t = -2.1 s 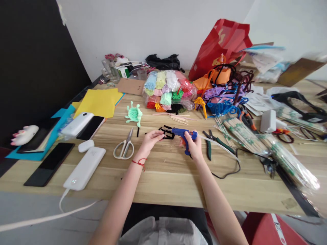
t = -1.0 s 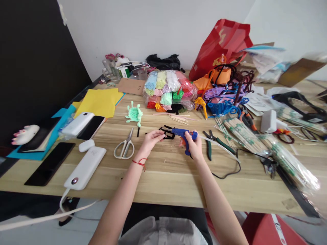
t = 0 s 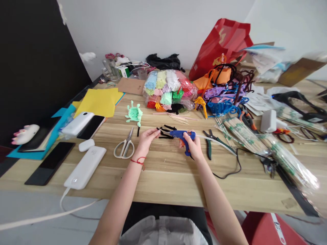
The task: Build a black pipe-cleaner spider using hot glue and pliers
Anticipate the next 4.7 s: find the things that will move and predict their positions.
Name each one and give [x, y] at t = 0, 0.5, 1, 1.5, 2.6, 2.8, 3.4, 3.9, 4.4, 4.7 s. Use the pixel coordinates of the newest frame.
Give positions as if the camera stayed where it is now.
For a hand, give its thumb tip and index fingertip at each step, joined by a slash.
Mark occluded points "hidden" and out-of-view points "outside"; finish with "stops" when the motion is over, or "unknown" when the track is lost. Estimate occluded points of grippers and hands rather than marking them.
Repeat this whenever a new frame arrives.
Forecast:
blue hot glue gun: [183, 136] [183, 136] [183, 137] [183, 136] [184, 136] [184, 136] [188, 134] [193, 138] stops
right hand: [185, 133]/[186, 135] [184, 133]/[186, 136] [184, 134]/[185, 136] [183, 134]/[185, 136] [184, 134]/[187, 136] [183, 134]/[187, 135] [192, 142]/[187, 130] [178, 133]/[178, 132] [178, 131]/[175, 129] [178, 135]/[174, 133]

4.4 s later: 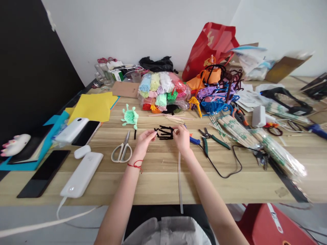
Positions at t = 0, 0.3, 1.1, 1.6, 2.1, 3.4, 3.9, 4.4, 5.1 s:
black pipe-cleaner spider: [166, 133] [167, 135] [167, 137] [167, 138] [166, 139] [165, 139] [163, 137] stops
left hand: [157, 134]/[156, 133] [162, 137]/[161, 136] [164, 139]/[164, 139] [164, 139]/[164, 138] [164, 139]/[163, 139] [163, 139]/[162, 139] [161, 137]/[160, 137] stops
right hand: [175, 132]/[171, 130] [175, 135]/[171, 134] [173, 137]/[170, 137] [171, 138]/[168, 137] [170, 138]/[167, 138] [169, 138]/[165, 138] [169, 139]/[163, 135] [165, 142]/[163, 132] [166, 141]/[163, 133]

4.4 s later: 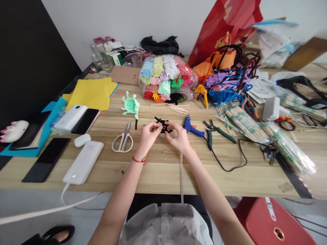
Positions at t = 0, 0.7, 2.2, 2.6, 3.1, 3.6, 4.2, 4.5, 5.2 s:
black pipe-cleaner spider: [163, 126] [163, 127] [165, 123] [166, 123] [167, 121] [168, 119] [164, 121] stops
left hand: [163, 127]/[162, 128] [163, 127]/[162, 128] [167, 130]/[165, 127] [161, 125]/[162, 124] [142, 117]/[143, 128] [110, 116]/[115, 126] [162, 127]/[162, 117] [162, 128]/[162, 116] [163, 128]/[164, 126]
right hand: [167, 133]/[165, 123] [169, 133]/[166, 124] [173, 126]/[173, 119] [174, 126]/[173, 118] [175, 124]/[175, 118] [173, 125]/[175, 118] [172, 128]/[172, 119] stops

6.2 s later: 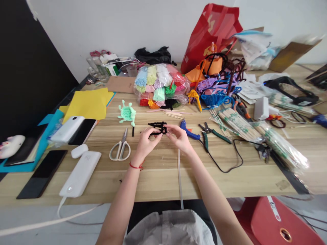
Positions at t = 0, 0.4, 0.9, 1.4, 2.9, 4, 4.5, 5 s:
black pipe-cleaner spider: [160, 128] [160, 128] [162, 135] [162, 139] [161, 139] [160, 127] [160, 126] [157, 125]
left hand: [161, 136]/[161, 134] [160, 135]/[161, 134] [156, 131]/[158, 128] [157, 133]/[157, 131] [161, 138]/[156, 124] [152, 129]/[147, 125] [158, 133]/[154, 126] [161, 134]/[156, 123]
right hand: [166, 135]/[164, 126] [165, 135]/[164, 126] [168, 131]/[167, 128] [168, 131]/[165, 130] [168, 132]/[168, 132] [168, 134]/[171, 131] stops

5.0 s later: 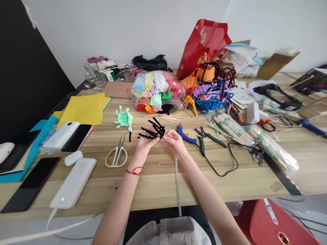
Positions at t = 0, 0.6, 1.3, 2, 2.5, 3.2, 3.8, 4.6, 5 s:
black pipe-cleaner spider: [155, 130] [152, 128] [150, 131] [154, 134] [156, 134] [157, 135] [159, 136] [158, 135] [159, 133]
green-handled pliers: [204, 136] [203, 136] [204, 136] [191, 138] [171, 136] [173, 136] [175, 135] stops
left hand: [159, 139]/[154, 129] [153, 136]/[152, 134] [159, 138]/[155, 132] [162, 140]/[158, 133] [164, 141]/[161, 136] [165, 145]/[161, 133] [166, 145]/[164, 137] [165, 144]/[162, 136] [164, 142]/[160, 133]
right hand: [164, 138]/[169, 136] [197, 145]/[209, 134] [200, 147]/[211, 135] [190, 147]/[197, 133] [174, 143]/[176, 129] [180, 139]/[177, 128] [178, 139]/[175, 127] [180, 137]/[176, 126] [183, 137]/[180, 128]

